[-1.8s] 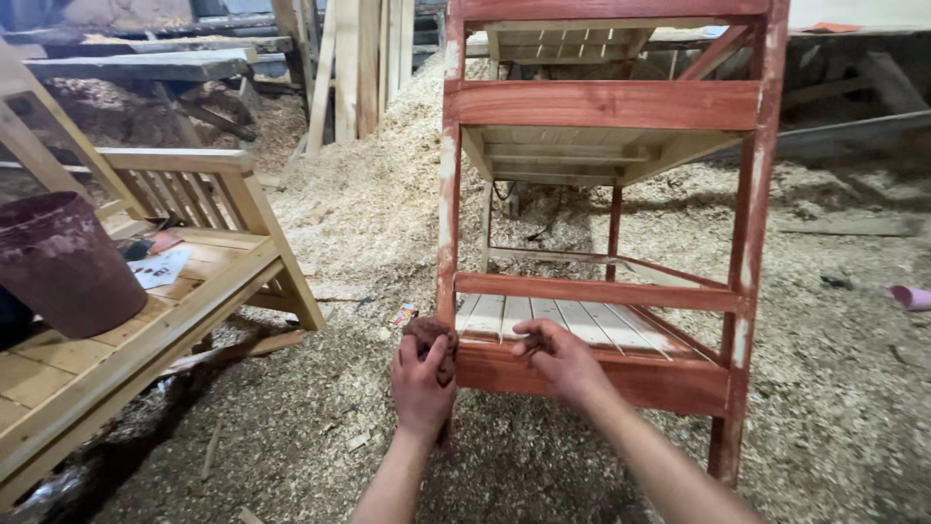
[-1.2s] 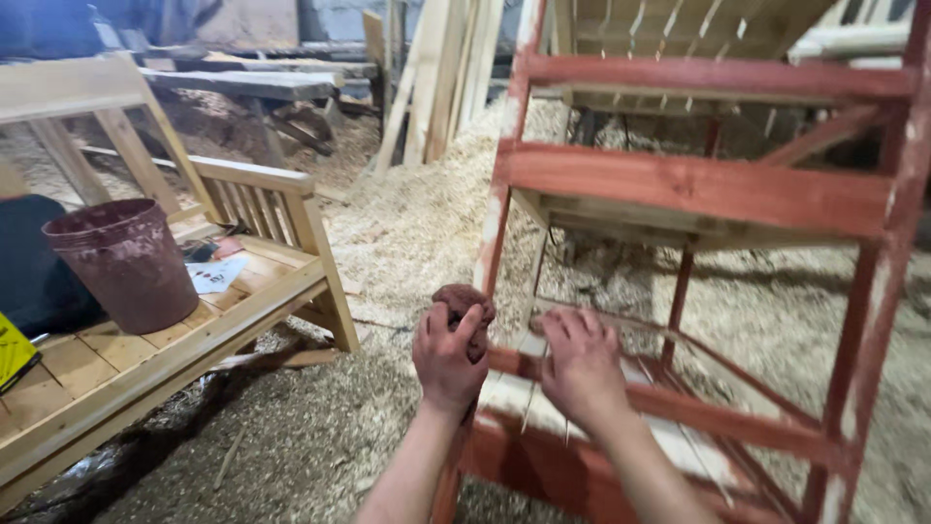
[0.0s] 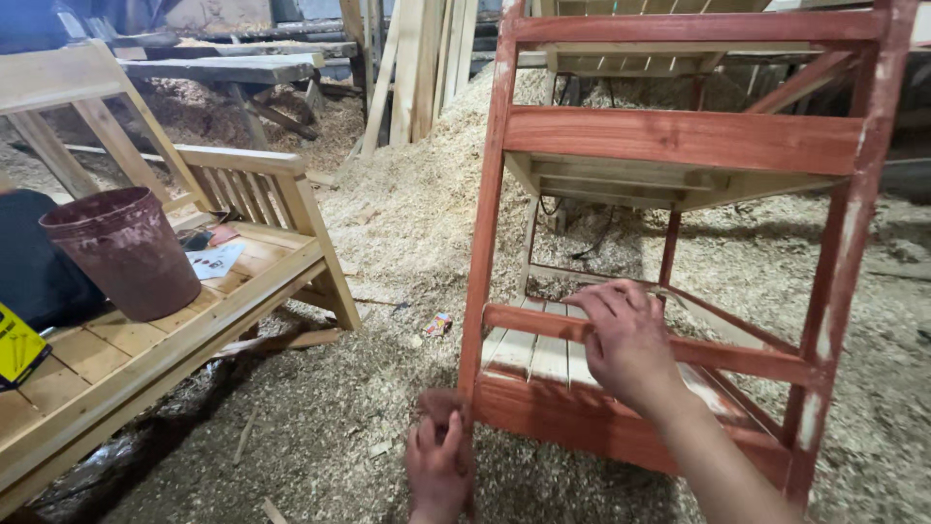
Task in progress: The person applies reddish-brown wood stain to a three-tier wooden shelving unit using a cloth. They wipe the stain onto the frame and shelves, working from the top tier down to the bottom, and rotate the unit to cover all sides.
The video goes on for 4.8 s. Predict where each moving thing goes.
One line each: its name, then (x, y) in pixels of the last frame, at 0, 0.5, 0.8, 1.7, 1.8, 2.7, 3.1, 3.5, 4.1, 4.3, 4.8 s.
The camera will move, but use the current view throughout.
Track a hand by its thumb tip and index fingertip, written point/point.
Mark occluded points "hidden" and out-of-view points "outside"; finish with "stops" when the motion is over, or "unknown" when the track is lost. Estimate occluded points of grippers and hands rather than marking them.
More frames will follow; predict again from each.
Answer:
reddish-brown stained cloth: (444, 418) (455, 392) (462, 300) (485, 106) (487, 88) outside outside outside (724, 47) (838, 87) (800, 31)
left hand: (471, 424)/(466, 383) (479, 380)/(470, 348) (488, 298)/(482, 268) (500, 119)/(498, 80) (503, 103)/(500, 63) outside outside outside (749, 62)/(743, 28) (854, 109)/(854, 61) (829, 57)/(817, 7)
right hand: (590, 333)/(574, 302) (627, 283)/(631, 254) (623, 274)/(625, 235) (585, 162)/(568, 142) (592, 154)/(575, 132) (612, 72)/(595, 43) (644, 89)/(631, 60) (622, 135)/(610, 120) (844, 142)/(840, 121) (929, 161)/(925, 143) (901, 139)/(894, 125)

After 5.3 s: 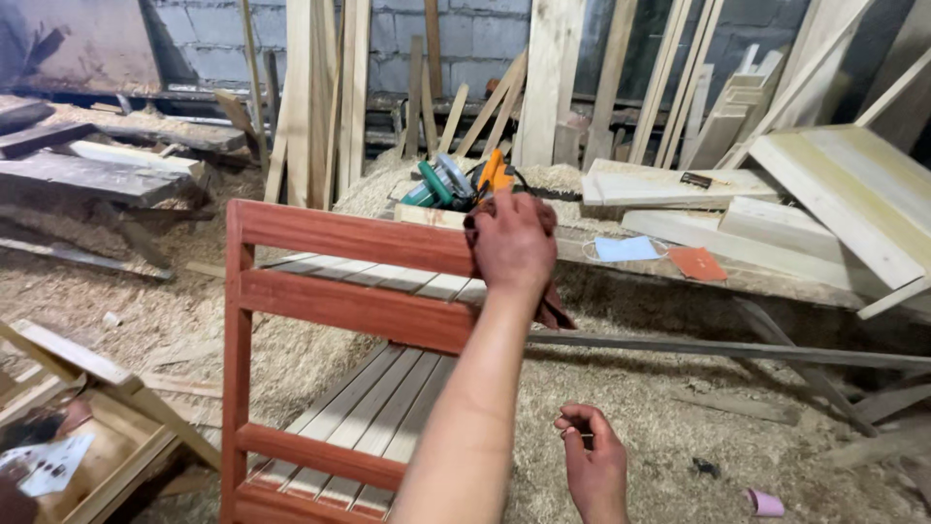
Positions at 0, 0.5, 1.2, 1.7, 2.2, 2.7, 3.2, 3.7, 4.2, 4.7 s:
reddish-brown stained cloth: (516, 230) (509, 341) (489, 466) outside (502, 491) (528, 356) outside outside outside outside
left hand: (544, 229)/(532, 207) (533, 354)/(515, 336) (522, 483)/(496, 445) outside (483, 460)/(463, 475) (531, 344)/(504, 345) (498, 513)/(460, 506) outside outside outside
right hand: (567, 424)/(564, 409) (561, 464)/(558, 442) outside/(567, 521) outside (602, 510)/(596, 492) (596, 513)/(593, 493) outside/(585, 522) outside outside outside

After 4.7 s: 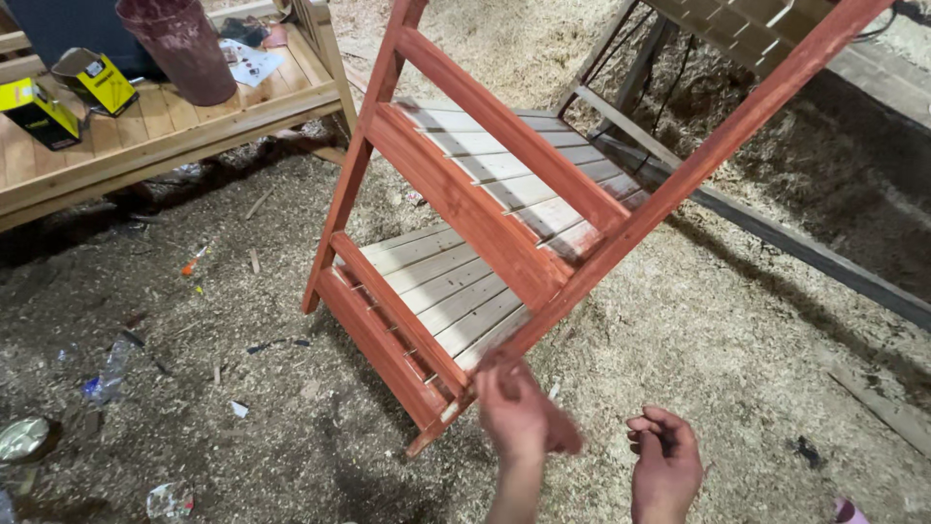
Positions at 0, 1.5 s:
reddish-brown stained cloth: (529, 400) (470, 452)
left hand: (524, 364)/(509, 357) (451, 406)/(439, 401)
right hand: (644, 419)/(650, 402) (604, 462)/(607, 444)

